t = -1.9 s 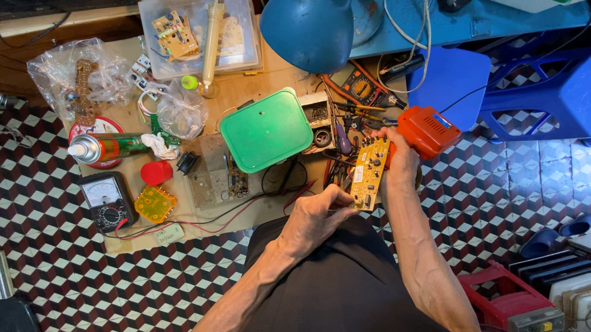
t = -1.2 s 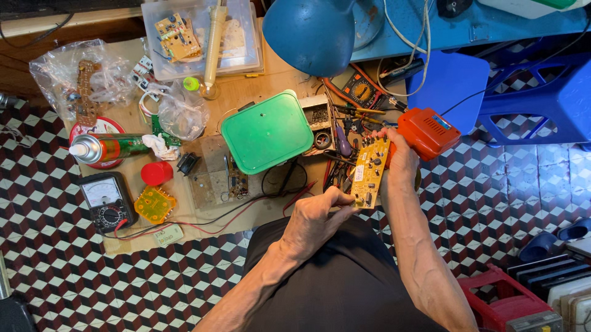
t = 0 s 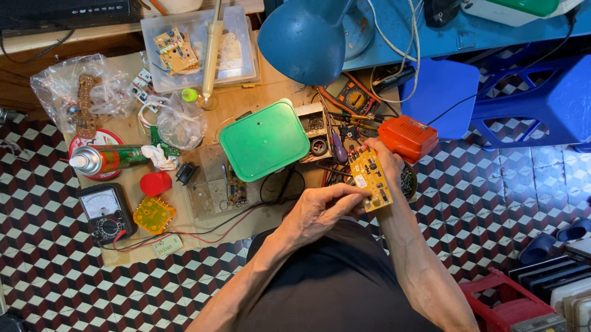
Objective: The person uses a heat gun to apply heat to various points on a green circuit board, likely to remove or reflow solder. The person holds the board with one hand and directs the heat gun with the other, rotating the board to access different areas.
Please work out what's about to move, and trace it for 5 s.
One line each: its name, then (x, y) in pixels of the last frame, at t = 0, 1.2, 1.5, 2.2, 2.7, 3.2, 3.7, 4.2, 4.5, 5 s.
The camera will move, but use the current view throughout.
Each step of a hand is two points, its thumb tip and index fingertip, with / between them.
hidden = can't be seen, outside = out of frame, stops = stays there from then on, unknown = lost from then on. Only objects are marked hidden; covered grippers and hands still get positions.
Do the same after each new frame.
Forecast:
green and yellow rectangular circuit board: (369, 178) (271, 149) (271, 142) (277, 147) (276, 148) (274, 146) (266, 147) (274, 146) stops
orange soldering gun: (405, 140) (392, 155) (362, 192) (335, 189) (362, 193) (371, 182) (366, 171) (356, 148) (348, 148) (346, 146)
left hand: (356, 200)/(367, 196) (241, 165)/(249, 162) (236, 160)/(246, 151) (239, 163)/(253, 161) (237, 161)/(252, 160) (233, 159)/(248, 154) (226, 161)/(238, 159) (232, 162)/(244, 156) (236, 159)/(247, 155) (235, 159)/(249, 154)
right hand: (371, 138)/(370, 141) (357, 167)/(357, 161) (325, 205)/(333, 186) (311, 203)/(312, 191) (332, 203)/(332, 193) (343, 186)/(342, 185) (340, 175)/(337, 179) (332, 154)/(333, 161) (329, 159)/(337, 158) (328, 158)/(334, 156)

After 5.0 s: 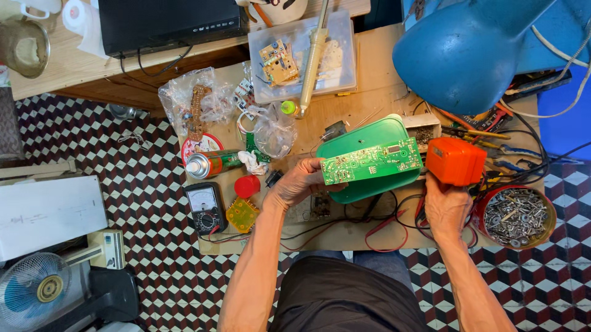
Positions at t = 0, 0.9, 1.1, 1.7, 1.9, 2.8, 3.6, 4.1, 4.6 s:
green and yellow rectangular circuit board: (371, 161) (373, 165) (374, 167) (374, 167) (374, 168) (429, 180) (470, 192) (466, 191) (455, 189)
orange soldering gun: (453, 164) (461, 166) (457, 166) (462, 164) (469, 173) (560, 230) outside (584, 227) (560, 221)
left hand: (328, 173)/(341, 167) (330, 177)/(341, 173) (331, 177)/(340, 176) (333, 177)/(341, 175) (333, 178)/(341, 177) (422, 185)/(432, 189) (502, 207)/(506, 208) (504, 202)/(516, 208) (499, 194)/(505, 206)
right hand: (428, 176)/(436, 174) (432, 175)/(440, 174) (431, 174)/(437, 175) (433, 175)/(439, 178) (437, 180)/(442, 179) (499, 215)/(498, 199) (549, 223)/(545, 208) (550, 220)/(542, 204) (532, 211)/(529, 199)

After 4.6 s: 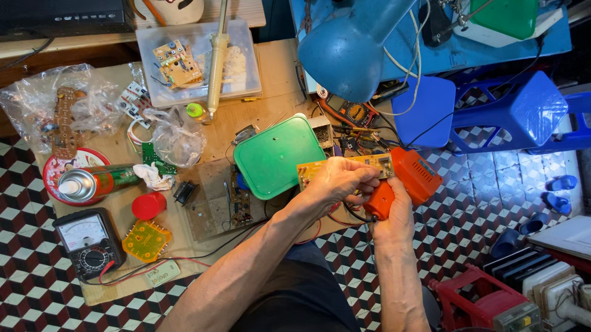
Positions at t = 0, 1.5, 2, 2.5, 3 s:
orange soldering gun: (407, 181) (400, 176) (400, 176) (396, 176) (404, 174)
left hand: (376, 167)/(379, 176) (355, 167)/(364, 165) (360, 169)/(372, 169) (369, 166)/(372, 174) (374, 166)/(374, 172)

